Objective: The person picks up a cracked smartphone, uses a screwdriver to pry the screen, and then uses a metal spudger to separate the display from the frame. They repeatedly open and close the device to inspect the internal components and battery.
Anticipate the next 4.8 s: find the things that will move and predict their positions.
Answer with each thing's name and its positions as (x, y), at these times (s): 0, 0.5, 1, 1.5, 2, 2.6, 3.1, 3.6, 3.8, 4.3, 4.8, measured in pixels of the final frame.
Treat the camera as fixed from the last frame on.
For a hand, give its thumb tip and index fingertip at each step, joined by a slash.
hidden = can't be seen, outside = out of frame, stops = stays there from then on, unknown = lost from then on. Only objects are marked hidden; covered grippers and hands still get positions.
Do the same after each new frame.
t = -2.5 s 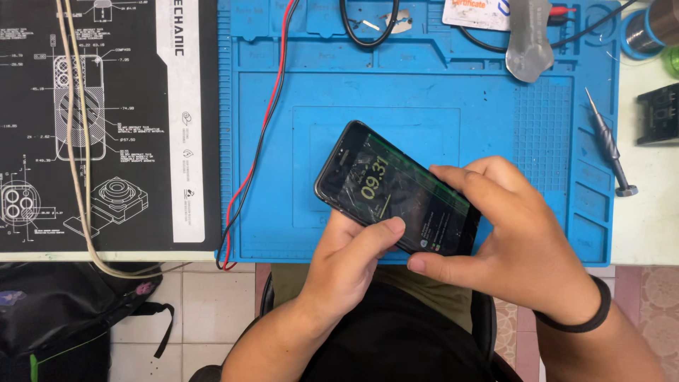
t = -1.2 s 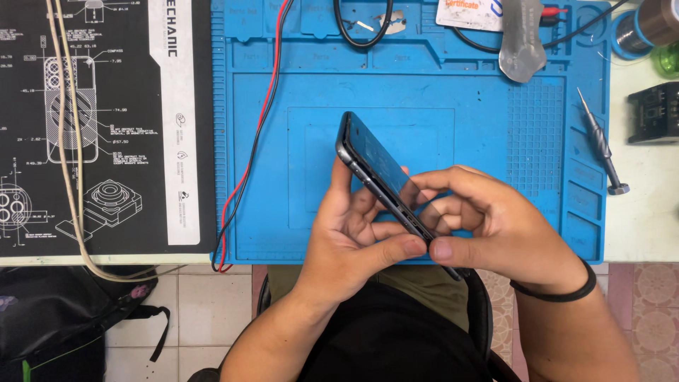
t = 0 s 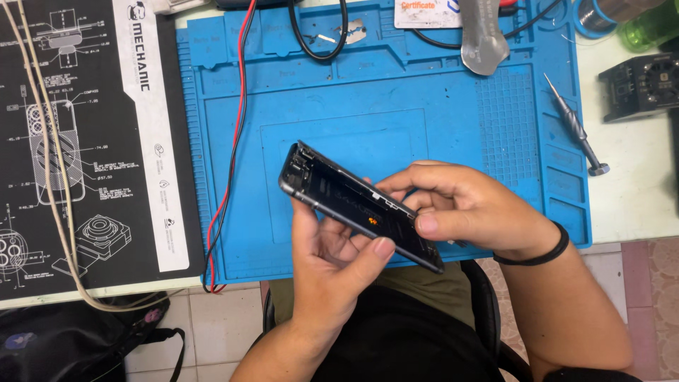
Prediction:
black smartphone with cracked screen: (361, 208) (346, 208) (339, 208) (330, 209) (344, 205) (347, 202) (348, 197) (345, 195) (345, 196) (345, 199) (351, 205)
left hand: (384, 243)/(326, 171) (368, 224)/(340, 200) (348, 205)/(332, 190) (335, 193)/(326, 178) (330, 210)/(331, 186) (350, 238)/(337, 178) (381, 253)/(347, 187) (356, 244)/(352, 190) (349, 247)/(354, 200) (323, 216)/(345, 195) (296, 198)/(348, 189)
right hand: (420, 221)/(378, 190) (415, 257)/(397, 194) (410, 265)/(394, 198) (398, 279)/(383, 203) (417, 260)/(398, 199) (405, 220)/(388, 197) (392, 220)/(386, 189) (402, 223)/(389, 191) (406, 226)/(392, 194) (408, 235)/(393, 196) (420, 256)/(399, 190)

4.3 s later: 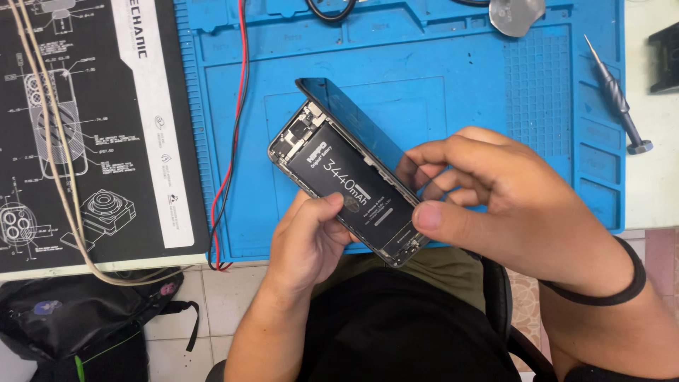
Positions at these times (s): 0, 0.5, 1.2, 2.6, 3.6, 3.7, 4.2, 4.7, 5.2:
black smartphone with cracked screen: (353, 175) (359, 181) (367, 184) (372, 209) (391, 198) (389, 200) (394, 213) (391, 214) (383, 197)
left hand: (330, 194)/(354, 171) (302, 173)/(357, 165) (356, 233)/(371, 175) (377, 276)/(369, 161) (399, 270)/(358, 146) (401, 271)/(352, 147) (406, 281)/(339, 169) (403, 285)/(337, 174) (390, 263)/(383, 179)
right hand: (420, 214)/(405, 172) (433, 237)/(412, 166) (460, 208)/(416, 169) (426, 274)/(411, 175) (423, 268)/(417, 167) (419, 272)/(410, 181) (420, 282)/(406, 207) (419, 288)/(404, 213) (398, 272)/(392, 194)

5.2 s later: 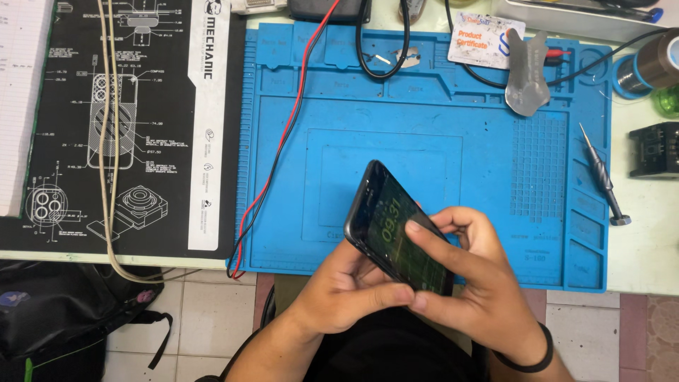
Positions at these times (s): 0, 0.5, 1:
black smartphone with cracked screen: (401, 233) (378, 238) (380, 242)
left hand: (402, 295)/(403, 217) (372, 239)/(366, 204) (370, 235)/(370, 203)
right hand: (406, 305)/(411, 233) (433, 256)/(435, 246) (421, 271)/(438, 290)

